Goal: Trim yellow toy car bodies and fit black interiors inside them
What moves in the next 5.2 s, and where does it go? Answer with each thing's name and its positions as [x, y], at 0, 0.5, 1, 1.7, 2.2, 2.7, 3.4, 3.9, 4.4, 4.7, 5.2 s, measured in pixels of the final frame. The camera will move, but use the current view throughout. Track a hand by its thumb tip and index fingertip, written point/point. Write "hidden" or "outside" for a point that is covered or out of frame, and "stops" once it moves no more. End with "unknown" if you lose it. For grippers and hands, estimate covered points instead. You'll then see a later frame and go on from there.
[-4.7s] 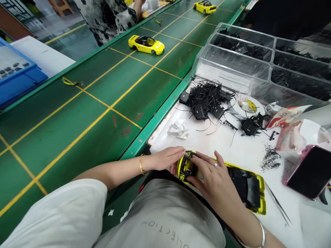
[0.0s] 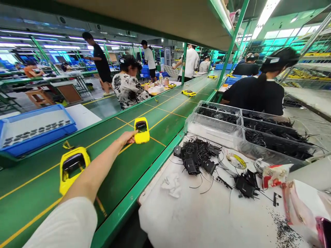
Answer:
yellow toy car body with black roof: [142, 130] [132, 150] outside outside outside outside outside outside outside outside outside
left hand: [139, 132]/[138, 135] [135, 147]/[130, 152] outside [237, 211]/[219, 210] [227, 194]/[223, 197] [228, 198]/[224, 199] [228, 198]/[224, 199] [228, 198]/[225, 199] [229, 201]/[225, 202] [234, 204]/[232, 207] [234, 202]/[230, 206]

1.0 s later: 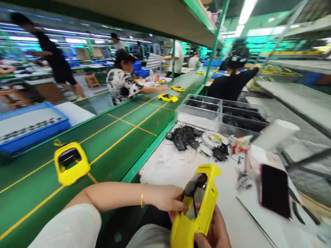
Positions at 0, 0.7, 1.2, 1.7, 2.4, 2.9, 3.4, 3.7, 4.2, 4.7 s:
yellow toy car body with black roof: [197, 205] [196, 213] [196, 202] [196, 201] [197, 201] [197, 202] [194, 200] [195, 202] [197, 202] [199, 196]
clear glue syringe: hidden outside outside outside [228, 173] [231, 175] outside outside stops
metal tweezers: [256, 220] [256, 220] [256, 220] [256, 220] [256, 220] [256, 220] [256, 220] [256, 220] [269, 214] [270, 207]
left hand: [186, 209]/[183, 213] [210, 164]/[199, 168] [204, 155]/[203, 160] [204, 157]/[203, 160] [205, 157]/[203, 160] [205, 157]/[204, 160] [205, 159]/[204, 162] [208, 160]/[208, 164] stops

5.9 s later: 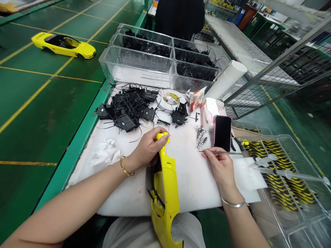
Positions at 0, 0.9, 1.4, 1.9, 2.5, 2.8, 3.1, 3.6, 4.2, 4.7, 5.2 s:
yellow toy car body with black roof: [164, 192] [164, 193] [164, 193] [163, 193] [161, 199] [169, 199] [165, 201] [163, 204] [164, 203] [165, 206] [152, 203]
metal tweezers: [222, 153] [222, 153] [221, 157] [219, 161] [226, 166] [205, 171] [206, 173] [204, 175] [213, 178] [193, 164] [210, 176]
left hand: [168, 135]/[168, 138] [168, 135]/[168, 138] [167, 135]/[168, 138] [167, 135]/[168, 139] [170, 138]/[168, 137] [174, 155]/[181, 152] [178, 166]/[176, 153] [171, 173]/[175, 159] [173, 177]/[172, 159] [169, 164]/[173, 160] [173, 157]/[174, 141]
right hand: [206, 150]/[209, 149] [206, 151]/[209, 150] [204, 153]/[206, 153] [204, 156]/[203, 154] [207, 161]/[210, 159] [188, 167]/[193, 164] [191, 169]/[196, 166] [185, 170]/[190, 170] [195, 169]/[200, 169] [173, 169]/[177, 159] [210, 177]/[205, 167]

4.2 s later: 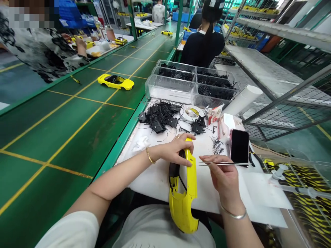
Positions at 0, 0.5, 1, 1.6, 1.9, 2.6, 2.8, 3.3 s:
yellow toy car body with black roof: [184, 186] [185, 187] [176, 183] [184, 177] [183, 175] [175, 173] stops
clear glue syringe: [308, 192] [308, 192] [308, 192] outside [257, 194] [187, 172] [188, 172] [191, 181]
metal tweezers: [223, 164] [209, 156] [224, 178] [226, 181] [226, 181] [226, 181] [226, 181] hidden
left hand: [192, 168]/[191, 156] [190, 156]/[192, 155] [193, 153]/[194, 142] [180, 171]/[189, 148] [159, 190]/[166, 156] [161, 195]/[161, 160] stops
right hand: [211, 163]/[214, 162] [193, 160]/[195, 157] [224, 181]/[220, 173] outside/[325, 201] [272, 202]/[254, 197] [196, 166]/[187, 174] [198, 167]/[189, 176] [200, 174]/[190, 181]

